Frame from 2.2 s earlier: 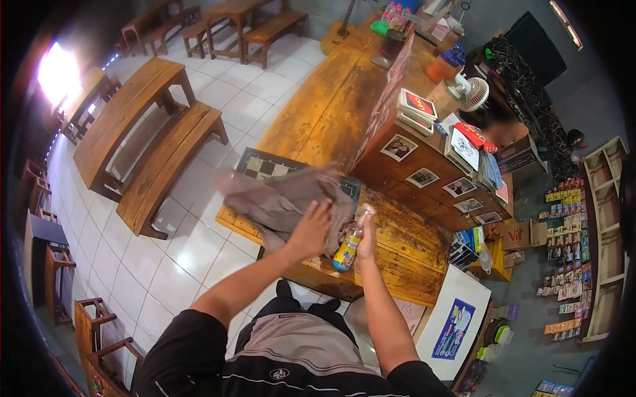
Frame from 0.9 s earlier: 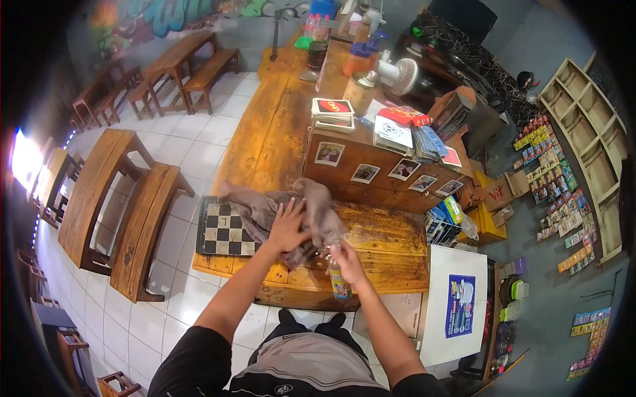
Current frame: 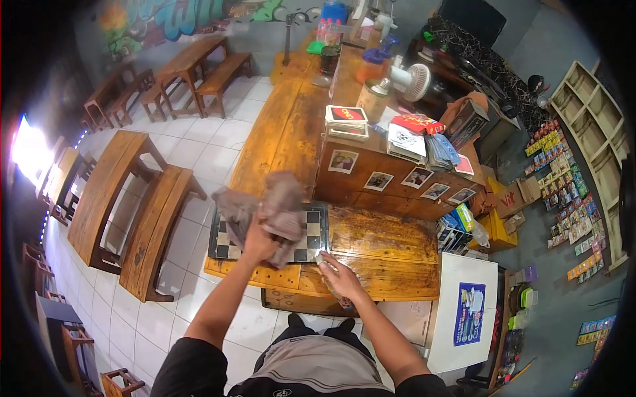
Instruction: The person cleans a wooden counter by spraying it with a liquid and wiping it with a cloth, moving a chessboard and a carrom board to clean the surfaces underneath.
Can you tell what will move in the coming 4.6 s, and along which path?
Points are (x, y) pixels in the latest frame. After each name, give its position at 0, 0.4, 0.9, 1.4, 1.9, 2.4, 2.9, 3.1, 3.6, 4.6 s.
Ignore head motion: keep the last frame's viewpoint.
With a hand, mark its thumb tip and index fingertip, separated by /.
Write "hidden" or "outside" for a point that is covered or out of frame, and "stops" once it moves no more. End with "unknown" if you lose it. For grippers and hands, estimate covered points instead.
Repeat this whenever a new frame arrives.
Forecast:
gray-brown cloth: (264, 214) (271, 209) (298, 216) (285, 221) (239, 222) (191, 254) (204, 265) (199, 275) (199, 287) (208, 229)
spray bottle with yellow label: (333, 281) (342, 268) (326, 271) (323, 272) (329, 272) (345, 280) (348, 258) (347, 270) (342, 264) (360, 270)
folding chessboard: (268, 233) (268, 233) (268, 233) (268, 233) (268, 233) (268, 233) (271, 239) (268, 247) (263, 263) (295, 240)
left hand: (282, 234)/(280, 220) (274, 213)/(274, 206) (298, 227)/(302, 216) (283, 236)/(281, 212) (229, 235)/(216, 217) (183, 233)/(179, 232) (222, 238)/(220, 232) (219, 249)/(218, 241) (208, 261)/(206, 251) (233, 266)/(231, 239)
right hand: (321, 265)/(324, 256) (352, 239)/(337, 249) (315, 273)/(318, 260) (317, 268)/(320, 258) (322, 271)/(323, 258) (333, 267)/(336, 255) (326, 249)/(338, 237) (326, 263)/(338, 249) (320, 252)/(330, 237) (361, 272)/(360, 262)

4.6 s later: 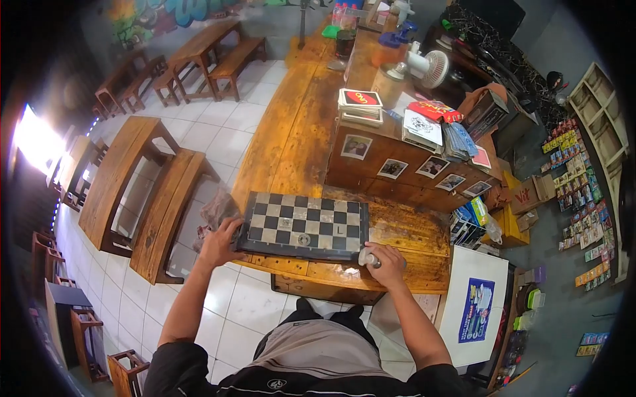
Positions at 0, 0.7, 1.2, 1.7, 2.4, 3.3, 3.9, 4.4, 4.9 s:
gray-brown cloth: (217, 213) (242, 225) (268, 214) (275, 208) (324, 222) (327, 214) (339, 217) (287, 248) (328, 260)
spray bottle with yellow label: (370, 259) (358, 260) (350, 260) (367, 269) (353, 267) (420, 269) (434, 253) (425, 300) (400, 305)
folding chessboard: (304, 226) (308, 228) (308, 228) (308, 228) (308, 228) (387, 233) (398, 223) stops
left hand: (241, 251)/(239, 223) (229, 207)/(235, 202) (299, 221)/(304, 203) (301, 225)/(304, 203) (352, 247)/(362, 228) (346, 230)/(350, 212) (368, 244)/(363, 213) (252, 262)/(257, 247) (347, 293)/(352, 269)
right hand: (371, 262)/(370, 251) (356, 235)/(347, 241) (344, 265)/(352, 247) (353, 251)/(357, 240) (350, 273)/(357, 253) (410, 272)/(424, 255) (427, 257)/(438, 239) (422, 282)/(416, 278) (405, 283)/(399, 281)

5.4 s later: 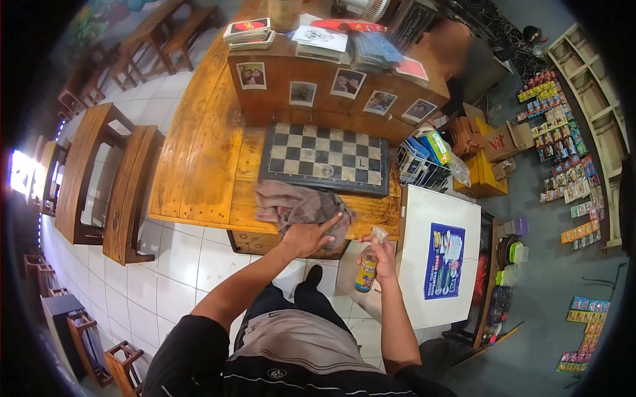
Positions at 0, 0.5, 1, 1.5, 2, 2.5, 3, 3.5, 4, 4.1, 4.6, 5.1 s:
gray-brown cloth: (303, 208) (357, 216) (265, 215) (220, 196) (181, 161) (229, 146) (186, 148) (202, 189) (212, 185) (222, 194) (171, 221) (194, 312)
spray bottle with yellow label: (369, 264) (403, 270) (365, 254) (323, 237) (239, 169) (244, 161) (250, 193) (249, 212) (287, 260) (290, 267) (325, 304) (234, 320)
left hand: (330, 240)/(335, 214) (383, 243)/(389, 219) (272, 224)/(262, 198) (250, 210)/(230, 182) (200, 160)/(187, 139) (253, 152)/(240, 130) (193, 137)/(174, 123) (198, 203)/(196, 182) (232, 189)/(221, 160) (241, 208)/(235, 181) (162, 236)/(155, 226) (165, 297)/(183, 289)
right hand: (375, 238)/(366, 239) (410, 246)/(399, 241) (363, 230)/(353, 221) (324, 205)/(316, 202) (236, 131)/(237, 135) (247, 123)/(245, 131) (250, 158)/(249, 164) (249, 178)/(249, 184) (292, 233)/(295, 221) (297, 238)/(299, 226) (325, 284)/(324, 266) (217, 319)/(216, 293)

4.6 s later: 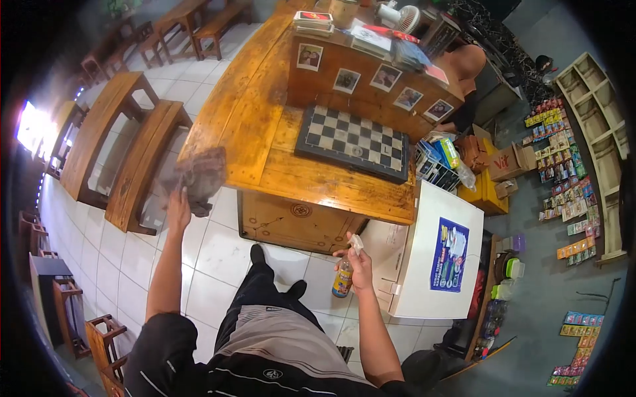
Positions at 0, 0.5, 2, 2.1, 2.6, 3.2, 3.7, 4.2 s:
gray-brown cloth: (197, 179) (211, 262) (201, 271) (185, 267) (171, 252) (206, 147) (247, 131) (216, 164)
spray bottle with yellow label: (345, 271) (253, 276) (190, 231) (213, 223) (267, 185) (278, 173) (297, 239) (301, 240)
left hand: (185, 191)/(178, 182) (185, 240)/(203, 237) (202, 277)/(208, 263) (194, 268)/(200, 248) (150, 239)/(161, 223) (237, 158)/(238, 124) (276, 126)/(280, 107) (238, 164)/(243, 148)
right hand: (349, 248)/(347, 235) (235, 272)/(238, 246) (180, 248)/(173, 222) (196, 220)/(192, 197) (267, 146)/(261, 158) (290, 142)/(284, 145) (315, 209)/(316, 207) (302, 214)/(301, 206)

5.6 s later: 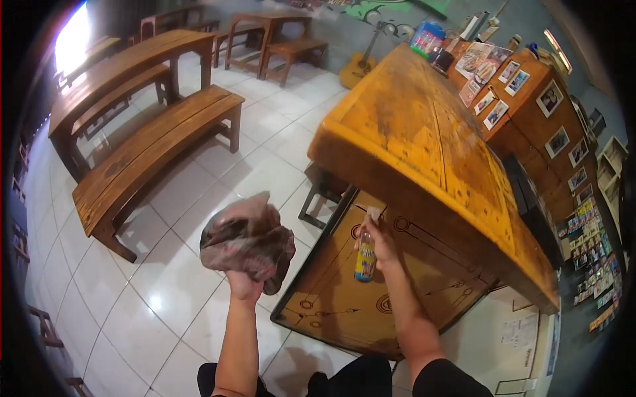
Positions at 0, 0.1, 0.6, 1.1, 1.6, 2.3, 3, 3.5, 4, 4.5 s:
gray-brown cloth: (248, 242) (260, 235) (360, 200) (320, 244) (328, 246) (330, 257) (387, 233) (343, 248) (317, 252) (320, 244)
spray bottle with yellow label: (366, 252) (365, 241) (391, 249) (382, 254) (409, 271) (425, 251) (421, 296) (415, 260) (387, 307) (381, 308)
left hand: (226, 244)/(246, 224) (257, 233)/(272, 221) (356, 212)/(355, 183) (334, 248)/(333, 223) (334, 256)/(343, 233) (334, 276)/(340, 244) (407, 232)/(406, 205) (351, 239)/(348, 214) (321, 245)/(314, 230) (322, 230)/(316, 220)
right hand: (368, 218)/(359, 218) (369, 207)/(360, 210) (395, 217)/(389, 213) (384, 222)/(375, 216) (424, 246)/(413, 241) (440, 225)/(431, 226) (439, 277)/(436, 265) (426, 233)/(418, 232) (399, 286)/(400, 283) (381, 292)/(393, 289)

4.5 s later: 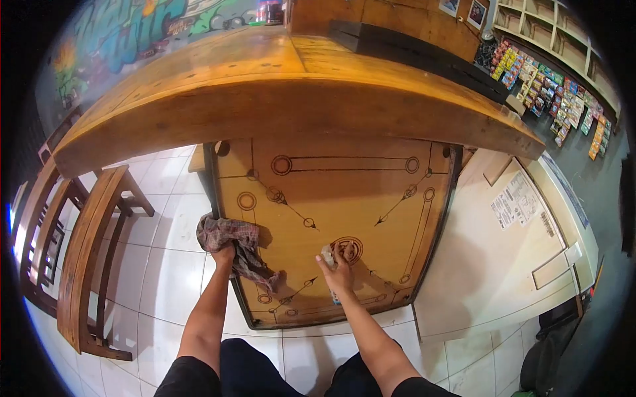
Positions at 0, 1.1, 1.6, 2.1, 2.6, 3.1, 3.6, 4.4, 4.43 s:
gray-brown cloth: (237, 246) (236, 237) (244, 256) (246, 274) (254, 258) (257, 277) stops
spray bottle with yellow label: (333, 273) (298, 258) (324, 278) (330, 267) (335, 268) (334, 268) (333, 269) (339, 267) (339, 267)
left hand: (228, 233)/(221, 227) (238, 236)/(234, 224) (251, 269)/(240, 247) (246, 274)/(240, 252) (254, 255)/(250, 234) (256, 278)/(258, 263) stops
right hand: (317, 257)/(336, 246) (289, 228)/(285, 220) (321, 249)/(319, 240) (332, 239)/(328, 231) (336, 239)/(331, 238) (332, 239)/(325, 234) (332, 236)/(327, 237) (339, 235)/(334, 234) (339, 235)/(334, 233)

